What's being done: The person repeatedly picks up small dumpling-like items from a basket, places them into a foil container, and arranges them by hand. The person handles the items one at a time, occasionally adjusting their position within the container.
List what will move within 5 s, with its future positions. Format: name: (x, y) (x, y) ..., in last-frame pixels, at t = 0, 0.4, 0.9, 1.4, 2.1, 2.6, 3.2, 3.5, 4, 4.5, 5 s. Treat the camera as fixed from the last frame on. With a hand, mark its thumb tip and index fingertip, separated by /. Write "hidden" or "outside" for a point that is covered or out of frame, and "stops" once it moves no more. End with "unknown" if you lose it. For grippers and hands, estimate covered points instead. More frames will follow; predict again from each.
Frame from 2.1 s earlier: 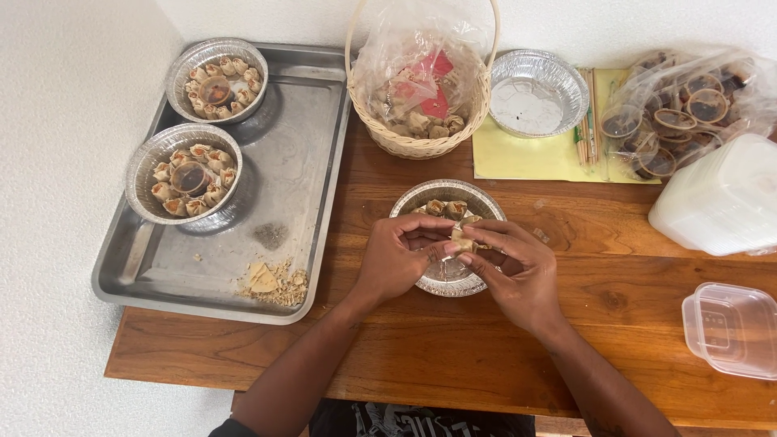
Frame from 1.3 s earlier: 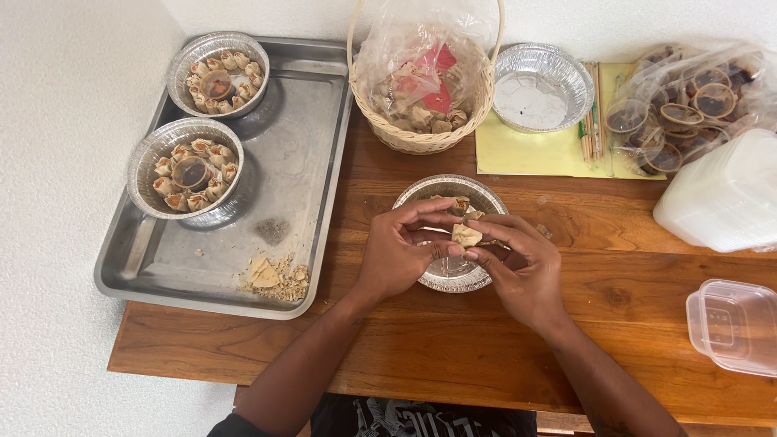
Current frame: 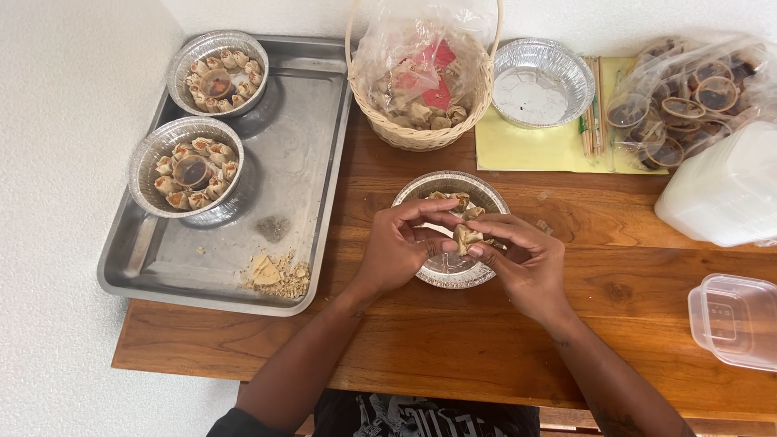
small pleated dumpling: (466, 238) (484, 219) (483, 229) (482, 227) (467, 236) (454, 238) (430, 258) (429, 260) (418, 252) stops
left hand: (460, 247)/(456, 202) (433, 208)/(427, 183) (402, 187)/(395, 174) (414, 200)/(411, 179) (407, 199)/(405, 174) (398, 197)/(400, 170) (399, 209)/(394, 179) (401, 211)/(394, 181) (401, 215)/(395, 182) stops
right hand: (471, 246)/(473, 222) (499, 224)/(497, 186) (470, 240)/(477, 206) (467, 244)/(479, 200) (455, 249)/(457, 225) (451, 247)/(450, 226) (424, 265)/(438, 250) (445, 275)/(437, 258) (443, 258)/(438, 252) (433, 259)/(435, 240) (438, 262)/(430, 246)

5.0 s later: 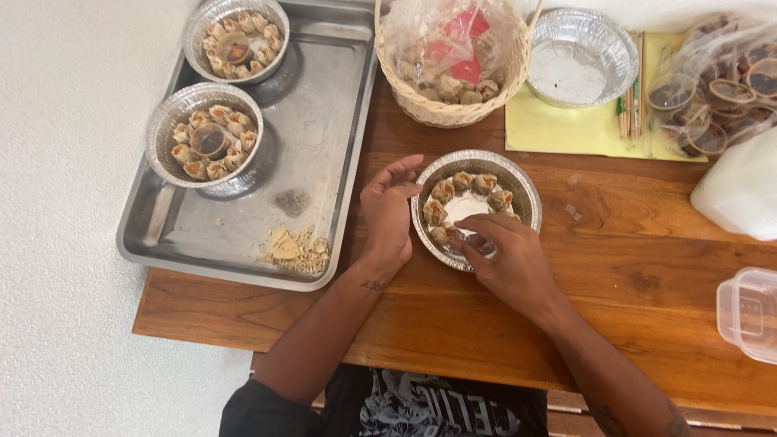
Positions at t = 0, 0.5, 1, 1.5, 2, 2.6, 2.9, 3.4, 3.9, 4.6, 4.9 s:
small pleated dumpling: hidden hidden hidden hidden hidden hidden hidden hidden (517, 160) (498, 204) (491, 209)
left hand: (422, 193)/(419, 155) (467, 218)/(496, 216) (469, 231)/(495, 231) (472, 246)/(490, 248) (472, 245)/(488, 247) (481, 262)/(486, 267) (485, 262)/(495, 264) (478, 255)/(494, 255) (469, 235)/(498, 233) (507, 228)/(495, 173) (506, 225)/(481, 170)
right hand: (463, 243)/(457, 226) (475, 242)/(466, 249) (503, 204)/(493, 191) (447, 58)/(456, 61) (444, 57)/(464, 47) (465, 58)/(475, 51) (439, 80)/(446, 79) (456, 59)/(471, 35) (497, 177)/(524, 137) (510, 213)/(521, 194) (511, 225)/(523, 188)

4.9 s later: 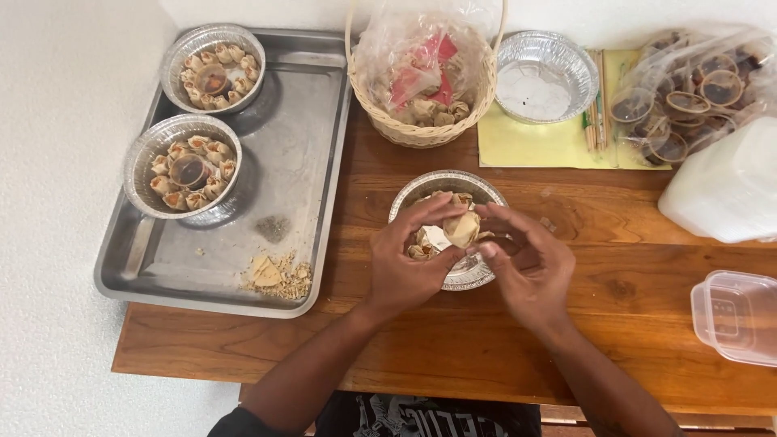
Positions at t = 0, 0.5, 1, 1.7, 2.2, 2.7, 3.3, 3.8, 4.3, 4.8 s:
small pleated dumpling: (461, 228) (473, 230) (466, 227) (471, 230) (470, 240) (471, 247) (453, 225) (403, 195) (381, 189) (399, 182)
left hand: (476, 243)/(447, 192) (476, 250)/(467, 213) (476, 251)/(456, 208) (465, 239)/(463, 214) (478, 266)/(478, 224) (484, 273)/(482, 233) (469, 244)/(456, 205) (417, 207)/(396, 173) (397, 195)/(382, 170) (410, 185)/(401, 165)
right hand: (483, 242)/(492, 206) (472, 246)/(490, 205) (481, 235)/(486, 206) (470, 242)/(480, 213) (479, 248)/(487, 220) (489, 238)/(484, 229) (488, 235)/(485, 237) (368, 274)/(374, 275) (220, 266)/(207, 267) (230, 280)/(240, 262)

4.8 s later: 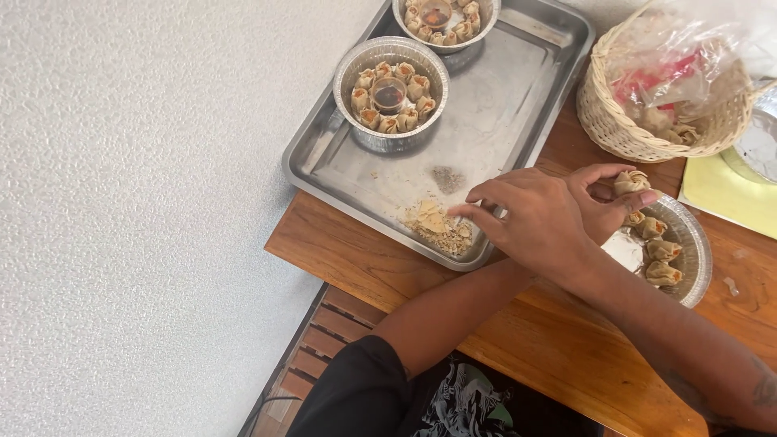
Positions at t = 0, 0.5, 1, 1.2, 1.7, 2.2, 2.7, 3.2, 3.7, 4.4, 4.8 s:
small pleated dumpling: (631, 185) (659, 214) (703, 251) (714, 259) (728, 263) (722, 268) (714, 247) (724, 253) (720, 260) stops
left hand: (657, 193)/(635, 169) (670, 233)/(657, 183) (724, 287)/(727, 209) (730, 294)/(736, 222) (722, 280)/(730, 231) (709, 276)/(717, 244) (709, 261)/(713, 216) (716, 266)/(726, 233) (709, 274)/(715, 239) (713, 273)/(715, 237) (712, 282)/(721, 237)
right hand: (455, 213)/(470, 200) (616, 236)/(577, 234) (699, 272)/(734, 235) (703, 270)/(730, 245) (713, 282)/(726, 244) (708, 281)/(738, 249) (715, 272)/(747, 242) (721, 271)/(751, 244) (704, 277)/(742, 244) (712, 275)/(732, 244) (712, 275)/(736, 243)

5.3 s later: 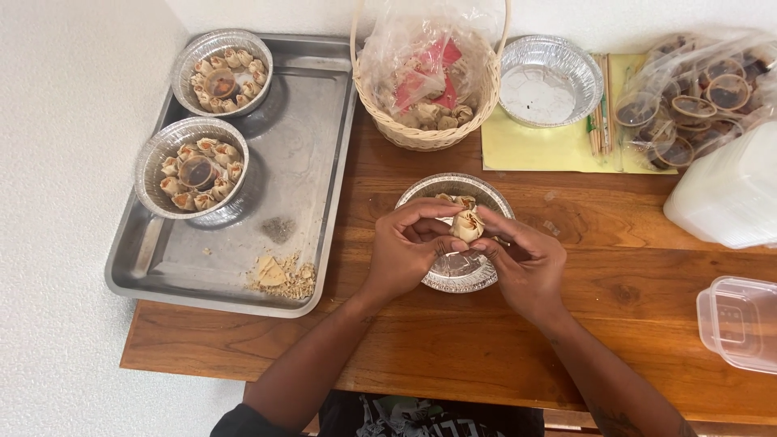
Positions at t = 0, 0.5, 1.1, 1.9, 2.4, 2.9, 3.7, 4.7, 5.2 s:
right hand: (478, 238)/(487, 203) (471, 239)/(475, 208) (474, 238)/(476, 207) (475, 236)/(483, 210) (479, 238)/(482, 210) (473, 244)/(479, 212) (470, 245)/(473, 218) (474, 247)/(487, 214) (478, 238)/(483, 220)

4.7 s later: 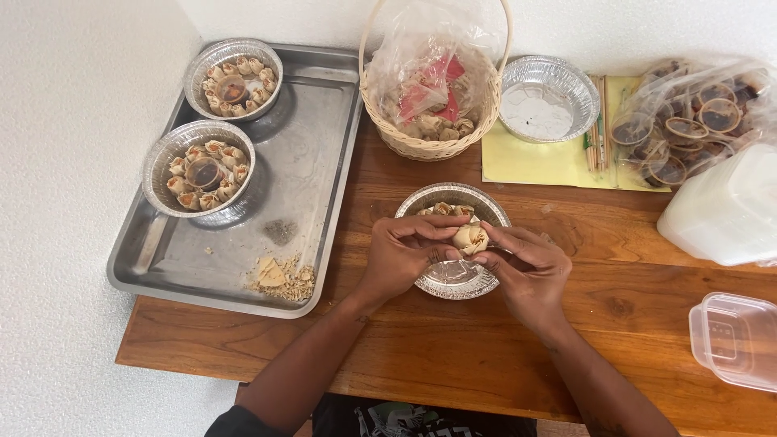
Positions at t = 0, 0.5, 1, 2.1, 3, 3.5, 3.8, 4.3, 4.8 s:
small pleated dumpling: (471, 239) (466, 238) (462, 238) (423, 198) (439, 216) (449, 227) (455, 230) stops
left hand: (465, 256)/(458, 223) (470, 260)/(460, 214) (467, 262)/(460, 214) (427, 208)/(414, 181) (420, 227)/(411, 195) (457, 247)/(441, 204) (465, 251)/(449, 207) (461, 247)/(447, 211) (464, 260)/(452, 218)
right hand: (473, 255)/(486, 223) (476, 246)/(482, 228) (473, 243)/(475, 228) (401, 276)/(417, 253) (394, 222)/(394, 226) (463, 238)/(466, 219) (468, 238)/(474, 211) stops

